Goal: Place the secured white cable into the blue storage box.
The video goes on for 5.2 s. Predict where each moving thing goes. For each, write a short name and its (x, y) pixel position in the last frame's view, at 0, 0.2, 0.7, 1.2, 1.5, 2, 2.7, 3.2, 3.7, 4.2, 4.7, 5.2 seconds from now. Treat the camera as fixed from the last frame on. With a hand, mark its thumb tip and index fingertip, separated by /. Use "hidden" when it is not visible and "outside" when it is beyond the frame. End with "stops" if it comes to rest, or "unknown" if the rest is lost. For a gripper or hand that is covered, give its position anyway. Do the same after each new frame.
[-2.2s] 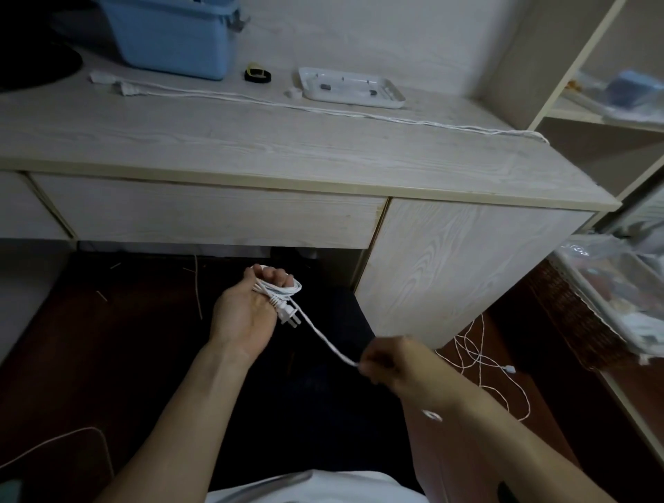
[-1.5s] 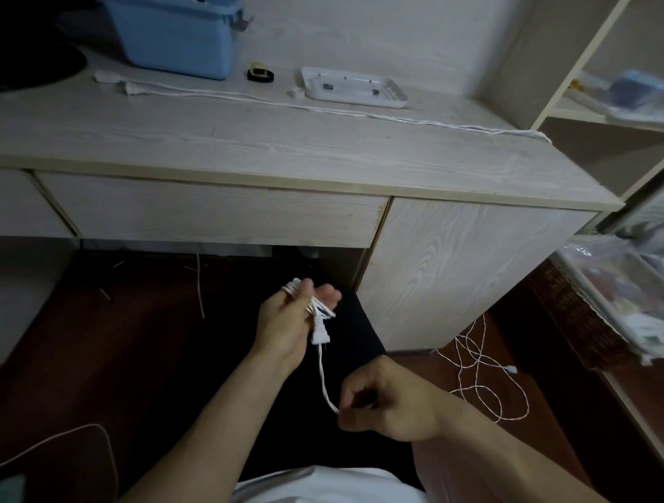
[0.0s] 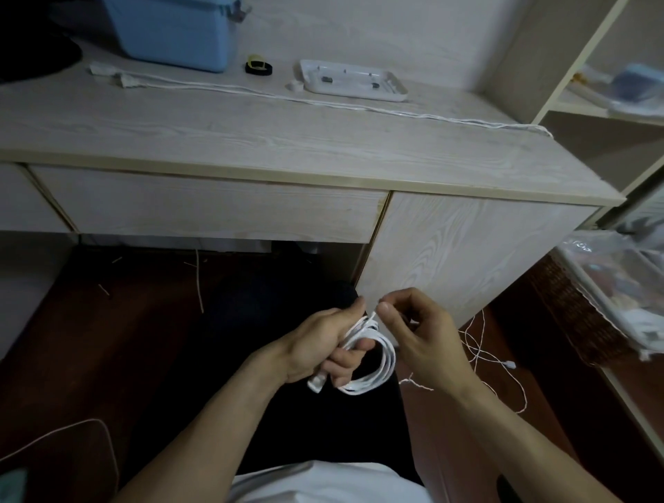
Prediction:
white power cable: (363, 358) (351, 352) (357, 342) (284, 279) (279, 288) (289, 285) (344, 338) (283, 291) (305, 292) (332, 357) (282, 284) (291, 286)
left hand: (367, 296)/(362, 347) (358, 302)/(338, 334) (351, 303)/(353, 332) (262, 269)/(255, 278) (268, 259)/(271, 271) (281, 264)/(299, 272) (340, 288)/(326, 320) (242, 277)/(256, 286) (314, 286)/(323, 283) (358, 316)/(338, 344) (261, 252)/(250, 279) (282, 260)/(295, 266)
right hand: (383, 304)/(378, 306) (365, 316)/(355, 334) (370, 312)/(352, 311) (372, 312)/(363, 311) (337, 366)/(333, 362) (341, 370)/(333, 372) (367, 314)/(347, 315) (361, 339)/(362, 345) (336, 359)/(333, 366) (351, 336)/(367, 327) (384, 305)/(382, 313) (355, 380)/(318, 360)

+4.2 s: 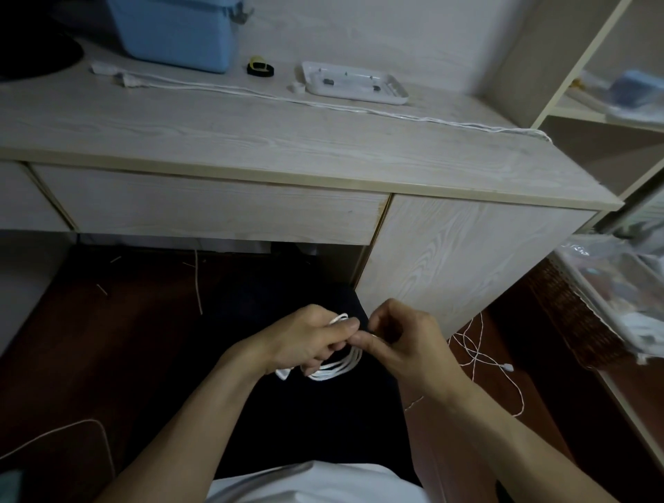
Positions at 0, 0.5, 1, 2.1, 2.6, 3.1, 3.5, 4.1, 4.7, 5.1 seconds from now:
white power cable: (332, 358) (283, 284) (291, 287) (367, 350) (357, 336) (294, 298) (296, 301) (328, 316) (343, 329) (355, 331)
left hand: (358, 317)/(338, 345) (261, 252)/(251, 279) (282, 261)/(296, 267) (366, 304)/(372, 329) (349, 288)/(341, 317) (267, 273)/(267, 292) (267, 275)/(275, 279) (336, 304)/(344, 317) (338, 282)/(320, 319) (350, 282)/(340, 319)
right hand: (351, 336)/(367, 328) (384, 306)/(382, 314) (354, 381)/(317, 361) (374, 296)/(365, 326) (374, 300)/(359, 306) (399, 300)/(401, 313) (359, 363)/(340, 355) (354, 340)/(342, 329) (363, 318)/(350, 305) (370, 305)/(349, 299)

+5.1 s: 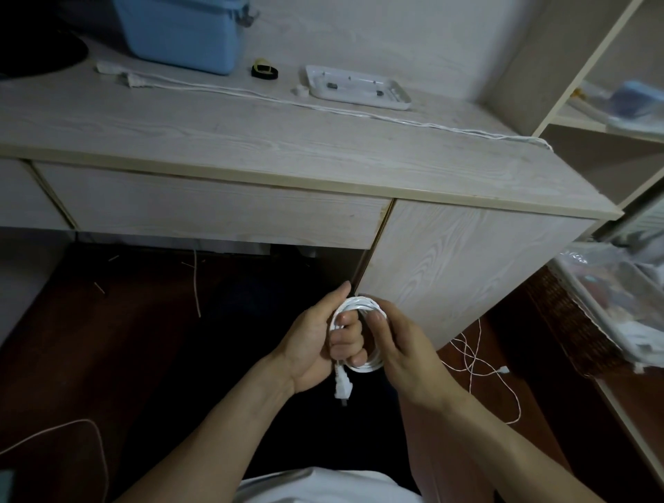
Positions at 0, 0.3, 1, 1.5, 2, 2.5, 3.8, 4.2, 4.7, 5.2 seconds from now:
white power cable: (356, 336) (335, 322) (279, 297) (315, 303) (329, 366) (290, 295) (322, 381) (320, 313) (306, 301) (322, 301)
left hand: (352, 287)/(342, 324) (321, 276)/(310, 311) (251, 270)/(259, 280) (329, 309)/(331, 313) (351, 320)/(318, 342) (258, 258)/(262, 287) (357, 325)/(327, 366) (298, 257)/(288, 299) (277, 263)/(291, 281) (336, 302)/(339, 306)
right hand: (371, 311)/(351, 304) (365, 317)/(349, 311) (335, 383)/(335, 383) (334, 361)/(328, 360) (356, 329)/(364, 338) (336, 360)/(329, 366) (353, 337)/(359, 344) (382, 309)/(372, 338) (335, 376)/(322, 362) (340, 346)/(340, 349)

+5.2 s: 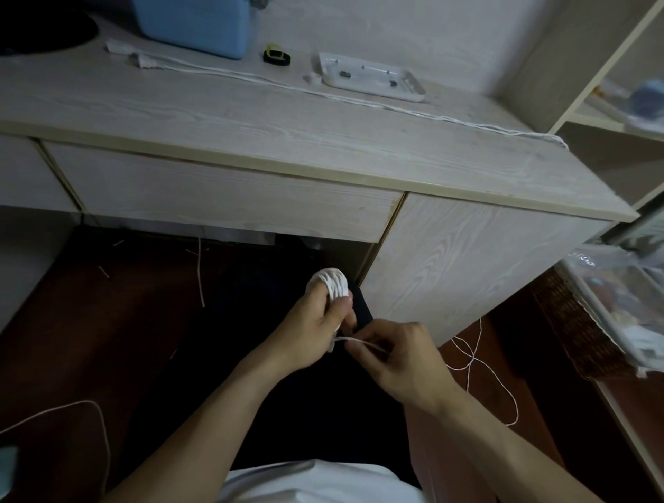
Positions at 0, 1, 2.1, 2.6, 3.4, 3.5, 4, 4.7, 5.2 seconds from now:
white power cable: (330, 292) (337, 334) (295, 287) (298, 280) (320, 372) (316, 376) (336, 309) (307, 282) (337, 370)
left hand: (344, 295)/(347, 299) (337, 276)/(311, 315) (261, 263)/(272, 276) (310, 279)/(312, 270) (367, 327)/(333, 368) (361, 324)/(319, 359) (324, 259)/(312, 295) (321, 271)/(326, 282) (379, 318)/(350, 358)
right hand: (347, 339)/(347, 341) (369, 315)/(364, 332) (360, 334)/(358, 342) (344, 348)/(339, 346) (348, 354)/(374, 345) (355, 343)/(376, 339) (376, 309)/(373, 334) (339, 358)/(323, 354) (359, 342)/(371, 338)

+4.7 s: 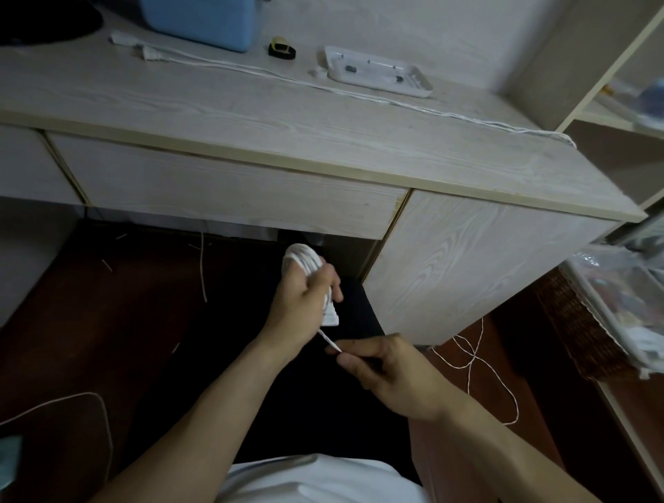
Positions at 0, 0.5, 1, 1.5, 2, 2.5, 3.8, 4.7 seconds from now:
white power cable: (311, 278) (340, 366) (341, 315) (331, 278) (320, 272) (348, 289) (367, 250) (337, 76)
left hand: (325, 267)/(330, 278) (383, 315)/(353, 354) (334, 265)/(326, 306) (309, 243)/(324, 253) (331, 258)/(338, 252) (362, 290)/(363, 293) (399, 203)/(373, 230) (355, 33)/(361, 55)
right hand: (342, 354)/(326, 350) (363, 338)/(374, 335) (393, 307)/(380, 304) (364, 337)/(349, 331) (346, 347)/(342, 319) (360, 328)/(359, 313) (388, 191)/(375, 200) (361, 5)/(358, 54)

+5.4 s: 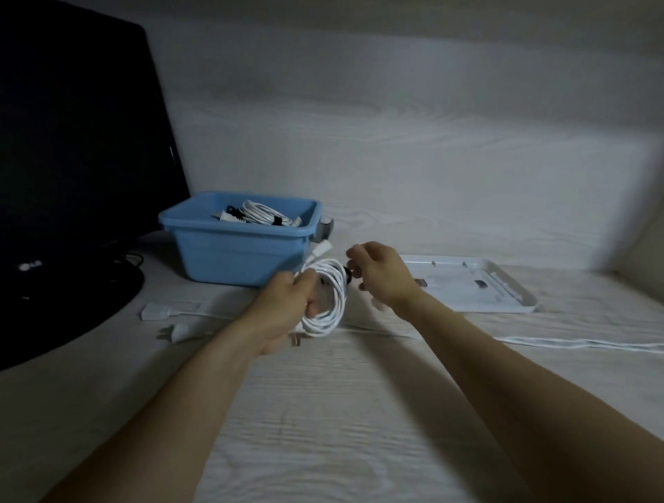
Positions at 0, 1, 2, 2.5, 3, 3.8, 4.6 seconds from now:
white power cable: (322, 297) (315, 279) (362, 298) (373, 306) (372, 306) (383, 291) (378, 289)
black velcro strap: (349, 274) (386, 234) (365, 374) (401, 377) (410, 370) (376, 330) (381, 331)
left hand: (313, 270)/(316, 292) (305, 255)/(303, 283) (365, 295)/(368, 272) (374, 310)/(339, 243) (382, 307)/(390, 280) (374, 307)/(372, 276) (377, 299)/(372, 276)
right hand: (353, 251)/(350, 264) (392, 217)/(376, 224) (359, 329)/(346, 322) (368, 296)/(380, 319) (386, 281)/(387, 305) (376, 302)/(369, 301) (383, 304)/(376, 312)

